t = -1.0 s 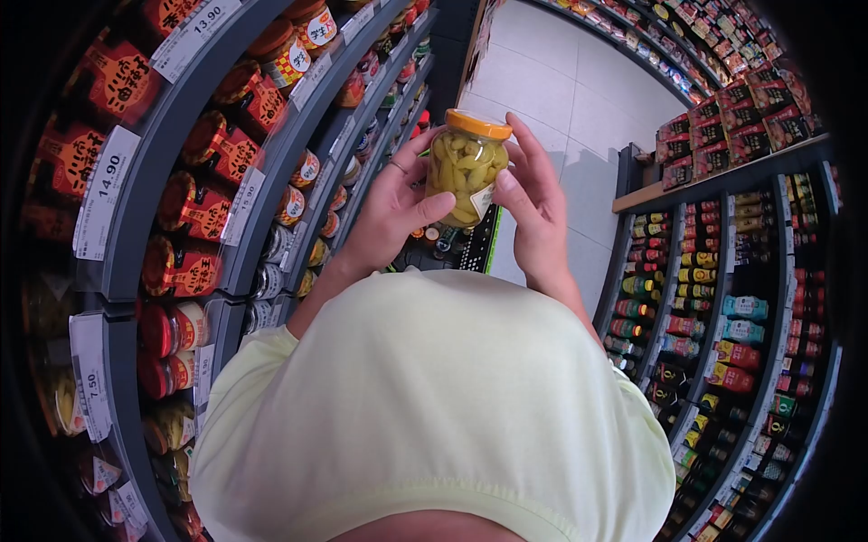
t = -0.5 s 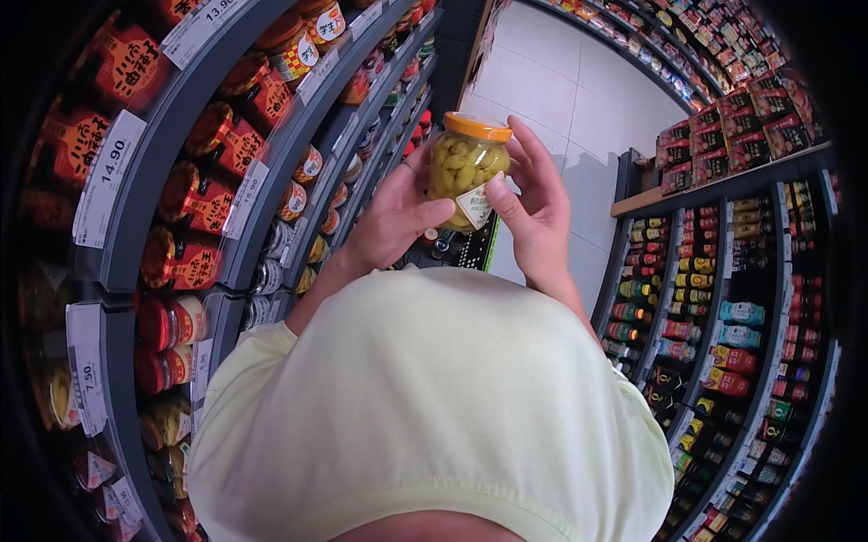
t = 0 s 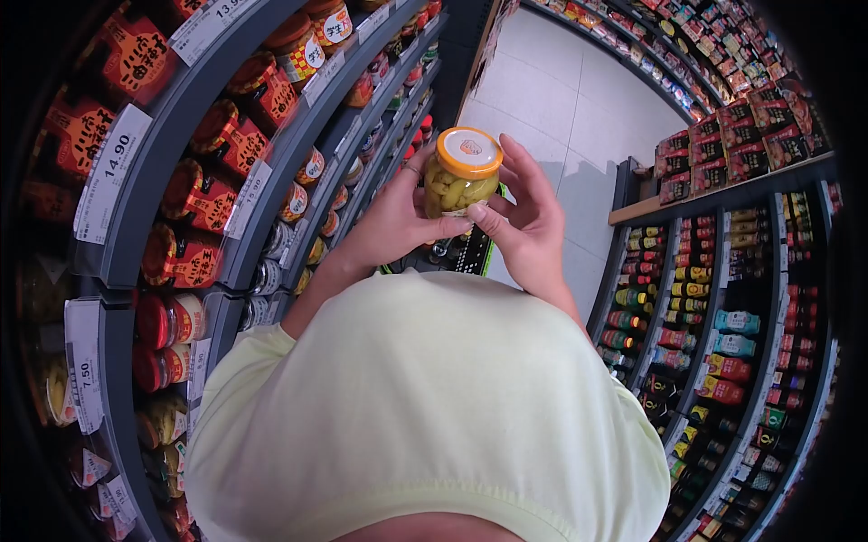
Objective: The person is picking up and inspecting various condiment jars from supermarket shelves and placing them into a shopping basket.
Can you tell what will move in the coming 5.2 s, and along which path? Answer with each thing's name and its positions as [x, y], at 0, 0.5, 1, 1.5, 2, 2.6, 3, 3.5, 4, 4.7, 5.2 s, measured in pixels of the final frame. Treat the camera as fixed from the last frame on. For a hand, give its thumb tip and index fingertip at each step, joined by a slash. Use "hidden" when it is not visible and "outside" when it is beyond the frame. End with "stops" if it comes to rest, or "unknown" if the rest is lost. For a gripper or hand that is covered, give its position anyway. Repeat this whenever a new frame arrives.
glass jar of pickled green peppers with orange lid: [462, 173] [465, 171] [469, 185] [467, 176] [458, 175] [455, 182] [462, 178] [460, 175] [462, 166] [481, 175] [496, 179]
left hand: [471, 221]/[445, 144] [469, 218]/[449, 142] [470, 214]/[462, 163] [448, 167]/[466, 182] [428, 152]/[464, 179] [435, 157]/[466, 180] [421, 163]/[459, 172] [420, 160]/[465, 170] [476, 202]/[459, 147] [490, 220]/[466, 142] [447, 168]/[494, 181]
right hand: [474, 205]/[502, 140] [471, 203]/[509, 131] [498, 179]/[508, 135] [509, 169]/[506, 138] [497, 167]/[493, 145] [494, 169]/[482, 155] [497, 178]/[504, 140] [503, 179]/[508, 138] [493, 174]/[506, 133] [508, 173]/[516, 146] [535, 176]/[530, 135]

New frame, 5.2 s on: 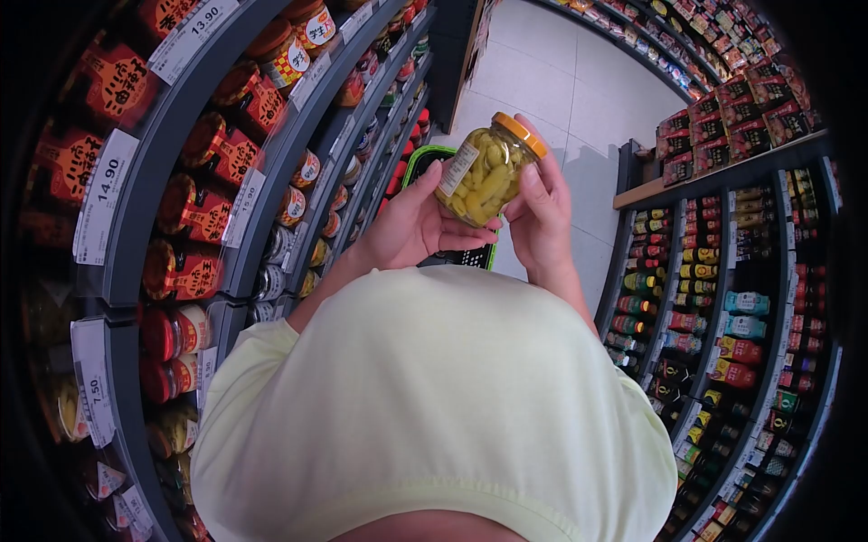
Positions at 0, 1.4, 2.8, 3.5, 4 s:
glass jar of pickled green peppers with orange lid: [487, 171] [485, 172] [487, 164] [482, 178] [463, 238]
left hand: [436, 163]/[486, 173] [484, 226]/[448, 139] [479, 210]/[463, 140] [475, 198]/[483, 141] [459, 245]/[461, 224]
right hand: [526, 165]/[520, 123] [537, 164]/[512, 122] [521, 161]/[520, 114] [458, 191]/[482, 155] [454, 243]/[468, 223]

